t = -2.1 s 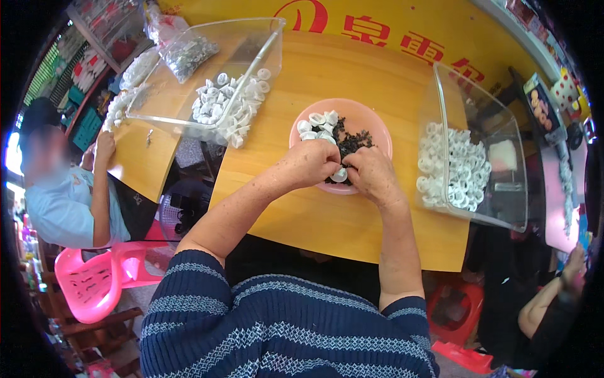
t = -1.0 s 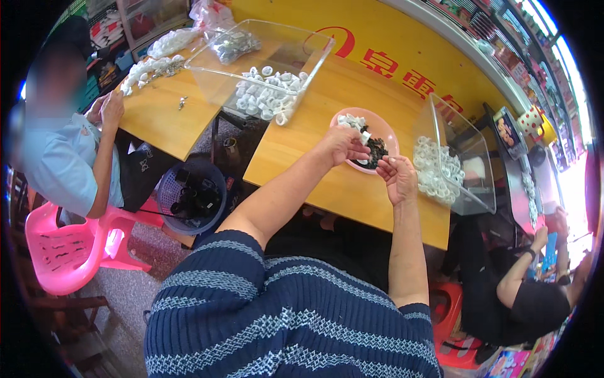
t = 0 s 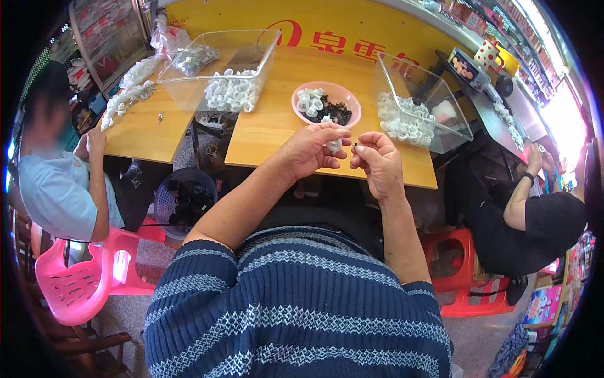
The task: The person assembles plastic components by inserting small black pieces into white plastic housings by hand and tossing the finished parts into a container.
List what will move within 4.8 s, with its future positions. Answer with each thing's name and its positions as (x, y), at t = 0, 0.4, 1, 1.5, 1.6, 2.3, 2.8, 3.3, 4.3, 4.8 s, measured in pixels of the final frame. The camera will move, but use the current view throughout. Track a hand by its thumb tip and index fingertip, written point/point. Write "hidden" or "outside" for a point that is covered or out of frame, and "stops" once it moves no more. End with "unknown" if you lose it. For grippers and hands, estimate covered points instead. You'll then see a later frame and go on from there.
white plastic housing: (334, 144) (334, 154) (333, 169) (332, 177) (332, 179) (331, 188) (343, 182) (343, 179) (346, 179) (341, 171)
small black plastic piece: (355, 147) (356, 163) (354, 159) (352, 173) (355, 170) (351, 176) (346, 179) (344, 184) (348, 182) (343, 175)
left hand: (341, 128)/(347, 133) (354, 159)/(350, 164) (348, 151)/(349, 159) (353, 170)/(349, 173) (352, 170)/(349, 174) (342, 181)/(346, 182) (340, 175)/(350, 173) (338, 173)/(348, 170) (347, 183)/(350, 175) (344, 171)/(345, 164)
right hand: (361, 145)/(359, 140) (360, 161)/(355, 157) (360, 162)/(352, 156) (359, 171)/(354, 172) (358, 170)/(354, 171) (356, 179)/(353, 177) (351, 185)/(350, 180) (349, 189)/(350, 184) (349, 185)/(353, 177) (348, 177)/(349, 166)

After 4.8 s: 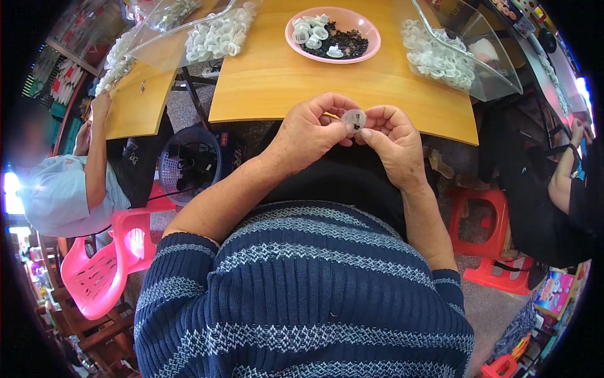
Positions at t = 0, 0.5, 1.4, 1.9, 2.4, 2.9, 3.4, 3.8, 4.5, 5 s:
white plastic housing: (353, 121) (356, 107) (363, 71) (384, 56) (342, 61) (334, 51) (338, 47) outside hidden hidden
small black plastic piece: (356, 127) (357, 113) (368, 73) (382, 59) hidden hidden hidden hidden hidden hidden
white plastic housing: (335, 52) (335, 52) (335, 52) (335, 52) (335, 52) (335, 52) (335, 52) (335, 52) (321, 21) (335, 29)
left hand: (356, 122)/(359, 112) (356, 113)/(357, 103) (369, 73)/(370, 65) (377, 48)/(381, 50) (341, 49)/(347, 55) (333, 38)/(339, 46) (330, 35)/(336, 41) outside (318, 16)/(321, 20) (339, 19)/(343, 27)
right hand: (363, 130)/(365, 114) (364, 111)/(363, 102) (370, 79)/(370, 72) (388, 65)/(387, 59) (355, 61)/(355, 53) (343, 49)/(350, 43) (341, 52)/(342, 40) (360, 50)/(360, 45) (348, 47)/(347, 47) (355, 27)/(352, 31)

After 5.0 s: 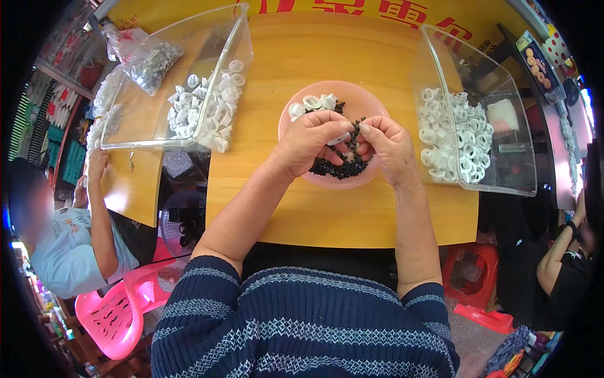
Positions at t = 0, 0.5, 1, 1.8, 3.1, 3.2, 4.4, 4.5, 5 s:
white plastic housing: (338, 139) hidden hidden hidden (336, 121) (337, 121) (340, 126) (341, 128) (342, 124)
small black plastic piece: (358, 126) (348, 119) (349, 125) (349, 125) (346, 124) (347, 124) hidden hidden (343, 130)
left hand: (344, 120)/(349, 127) (343, 116)/(343, 123) (342, 127)/(345, 130) (332, 120)/(336, 121) (328, 117)/(338, 107) (328, 118)/(337, 107) (340, 133)/(345, 119) (341, 134)/(346, 121) (337, 123)/(344, 114)
right hand: (364, 126)/(360, 130) (356, 118)/(353, 121) (352, 129)/(351, 126) (355, 128)/(356, 126) (355, 128)/(356, 126) (354, 129)/(356, 126) (350, 142)/(349, 139) (350, 142)/(349, 138) (349, 131)/(346, 119)

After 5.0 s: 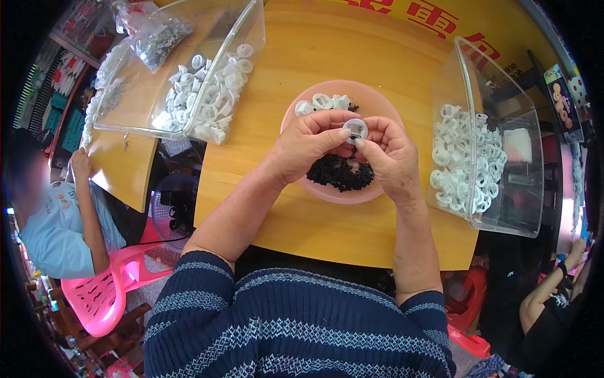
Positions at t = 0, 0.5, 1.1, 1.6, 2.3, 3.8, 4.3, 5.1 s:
left hand: (349, 129)/(358, 120) (348, 140)/(356, 126) (349, 143)/(359, 134) (350, 135)/(359, 127) (344, 123)/(350, 118) (350, 136)/(356, 121) (346, 146)/(355, 134) (345, 129)/(355, 112)
right hand: (360, 140)/(359, 126) (362, 144)/(358, 129) (363, 145)/(360, 132) (366, 138)/(363, 129) (367, 136)/(368, 135) (361, 139)/(362, 126) (360, 145)/(359, 133) (362, 138)/(358, 132)

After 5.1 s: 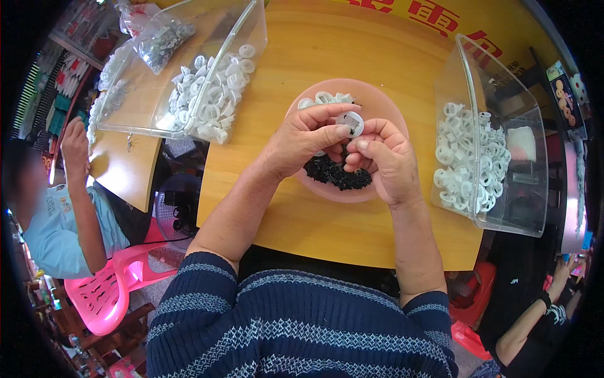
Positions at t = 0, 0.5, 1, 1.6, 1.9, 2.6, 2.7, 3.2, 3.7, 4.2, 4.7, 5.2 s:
white plastic housing: (350, 124) (347, 132) (351, 153) (353, 141) (353, 138) (351, 153) (350, 153) (353, 140) (506, 155) hidden hidden hidden
white plastic housing: hidden hidden hidden hidden hidden hidden hidden hidden (341, 143) (342, 135) (349, 133) hidden
small black plastic piece: hidden hidden hidden hidden hidden hidden hidden hidden hidden hidden (377, 129) (364, 132)
left hand: (346, 127)/(356, 111) (339, 116)/(351, 119) (348, 139)/(354, 142) (342, 127)/(354, 131) (340, 124)/(354, 125) (350, 136)/(355, 141) (349, 135)/(353, 141) (344, 127)/(353, 131) (477, 92)/(475, 82) (333, 142)/(338, 132) (352, 113)/(347, 120) (360, 135)/(361, 136)
right hand: (364, 137)/(360, 131) (358, 143)/(364, 135) (359, 153)/(360, 144) (361, 149)/(363, 138) (365, 144)/(363, 127) (360, 149)/(364, 147) (359, 149)/(365, 149) (365, 142)/(367, 129) (387, 127)/(377, 125) (358, 157)/(353, 151) (386, 126)/(379, 128) (373, 133)/(369, 134)

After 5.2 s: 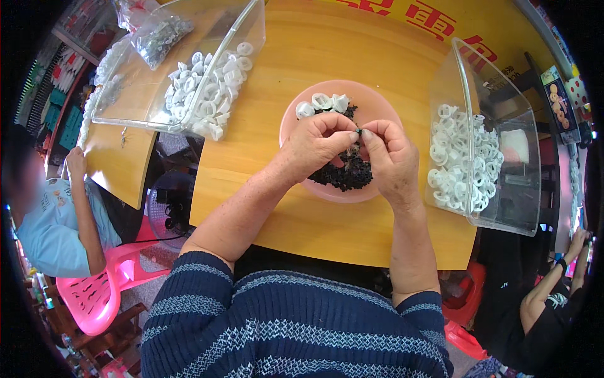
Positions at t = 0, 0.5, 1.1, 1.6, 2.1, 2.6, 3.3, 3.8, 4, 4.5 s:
white plastic housing: hidden hidden (342, 134) (348, 130) (344, 126) (348, 121) (349, 124) (352, 125) stops
small black plastic piece: (360, 131) (360, 131) (369, 128) (370, 125) (363, 128) (356, 132) (348, 133) (352, 134) stops
left hand: (355, 134)/(357, 135) (353, 140)/(353, 143) (342, 116)/(356, 121) (337, 116)/(354, 115) (336, 112)/(352, 110) (336, 115)/(353, 107) (341, 123)/(353, 110) (343, 127)/(356, 113) (343, 127)/(355, 112) (345, 135)/(356, 120)
right hand: (368, 132)/(365, 133) (369, 133)/(364, 131) (377, 133)/(377, 133) (377, 129)/(375, 128) (370, 133)/(368, 130) (364, 137)/(366, 132) (359, 143)/(359, 135) (362, 143)/(361, 137) (364, 142)/(364, 138) (364, 147)/(363, 143)

